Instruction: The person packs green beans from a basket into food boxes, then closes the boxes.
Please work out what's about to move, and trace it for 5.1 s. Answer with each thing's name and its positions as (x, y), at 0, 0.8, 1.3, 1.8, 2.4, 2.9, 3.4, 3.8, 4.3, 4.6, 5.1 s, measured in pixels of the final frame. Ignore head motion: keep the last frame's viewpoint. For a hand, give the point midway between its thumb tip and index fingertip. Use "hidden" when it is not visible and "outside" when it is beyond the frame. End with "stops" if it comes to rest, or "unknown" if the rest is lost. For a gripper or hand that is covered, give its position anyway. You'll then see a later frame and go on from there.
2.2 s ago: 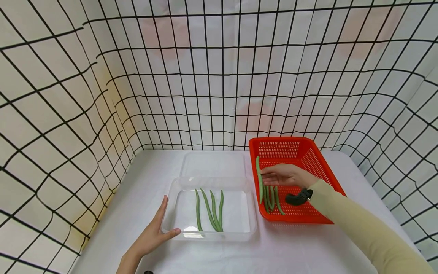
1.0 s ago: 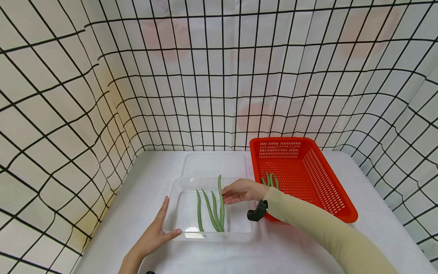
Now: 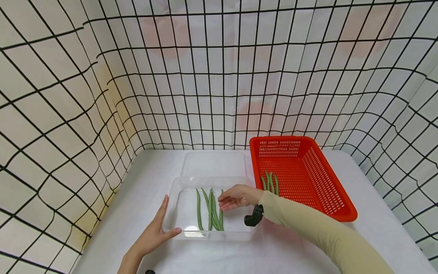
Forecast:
green bean: (277, 190) (277, 190) (277, 190) (277, 190) (277, 190) (277, 194) (280, 192) (278, 186) (267, 181) (256, 182) (234, 188)
right hand: (221, 200) (254, 173) (279, 176) (283, 184) (277, 187) (276, 189) (282, 183) (282, 177) (269, 173) (258, 173) (236, 180)

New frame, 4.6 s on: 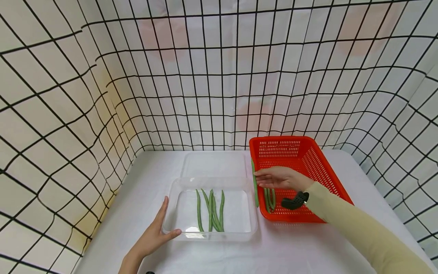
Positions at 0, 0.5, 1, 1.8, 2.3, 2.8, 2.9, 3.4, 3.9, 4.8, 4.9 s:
green bean: (255, 183) (233, 189) (221, 197) (211, 212) (214, 210) stops
right hand: (258, 174) (236, 181) (223, 189) (221, 196) (234, 177) (268, 171) (272, 172) (283, 175) (279, 181) (274, 186) (275, 184)

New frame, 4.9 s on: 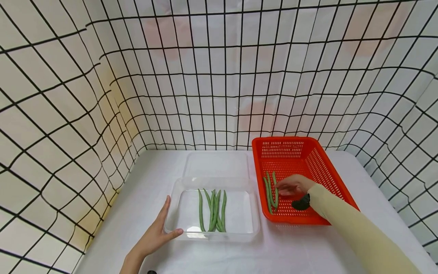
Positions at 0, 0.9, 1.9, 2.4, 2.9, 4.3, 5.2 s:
green bean: (276, 190) (267, 175) (221, 193) (214, 200) (214, 204) (206, 211) (206, 211)
right hand: (278, 185) (268, 169) (223, 187) (217, 195) (219, 197) (279, 170) (274, 184)

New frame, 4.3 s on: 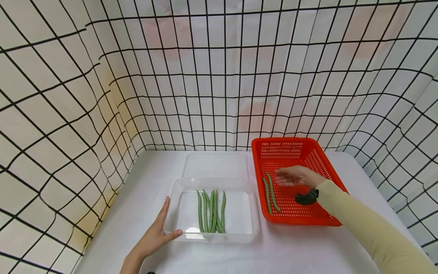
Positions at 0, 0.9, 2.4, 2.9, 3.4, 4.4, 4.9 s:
green bean: (272, 192) (273, 191) (272, 180) (256, 181) (231, 188) (221, 199) (211, 212)
right hand: (279, 171) (273, 185) (275, 175) (258, 175) (233, 184) (223, 198) (226, 198)

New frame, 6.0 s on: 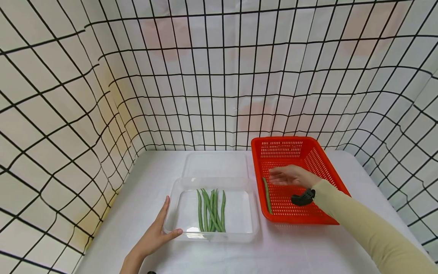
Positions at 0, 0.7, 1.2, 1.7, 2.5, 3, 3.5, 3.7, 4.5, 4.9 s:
green bean: (267, 196) (267, 196) (271, 192) (269, 191) (272, 185) (262, 183) (242, 187) (234, 191) (220, 200) (219, 209)
right hand: (273, 171) (275, 181) (268, 188) (270, 186) (273, 175) (264, 172) (243, 176) (236, 180) (223, 193) (224, 196)

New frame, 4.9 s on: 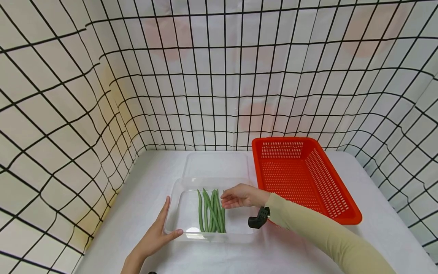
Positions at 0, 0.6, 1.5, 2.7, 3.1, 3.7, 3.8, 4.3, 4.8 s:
clear plastic box lid: (216, 167) (216, 167) (216, 167) (216, 167) (216, 167) (215, 166) (215, 165) (214, 161) (210, 158)
right hand: (224, 196) (227, 193) (238, 162) (237, 164) (238, 159) (238, 158) stops

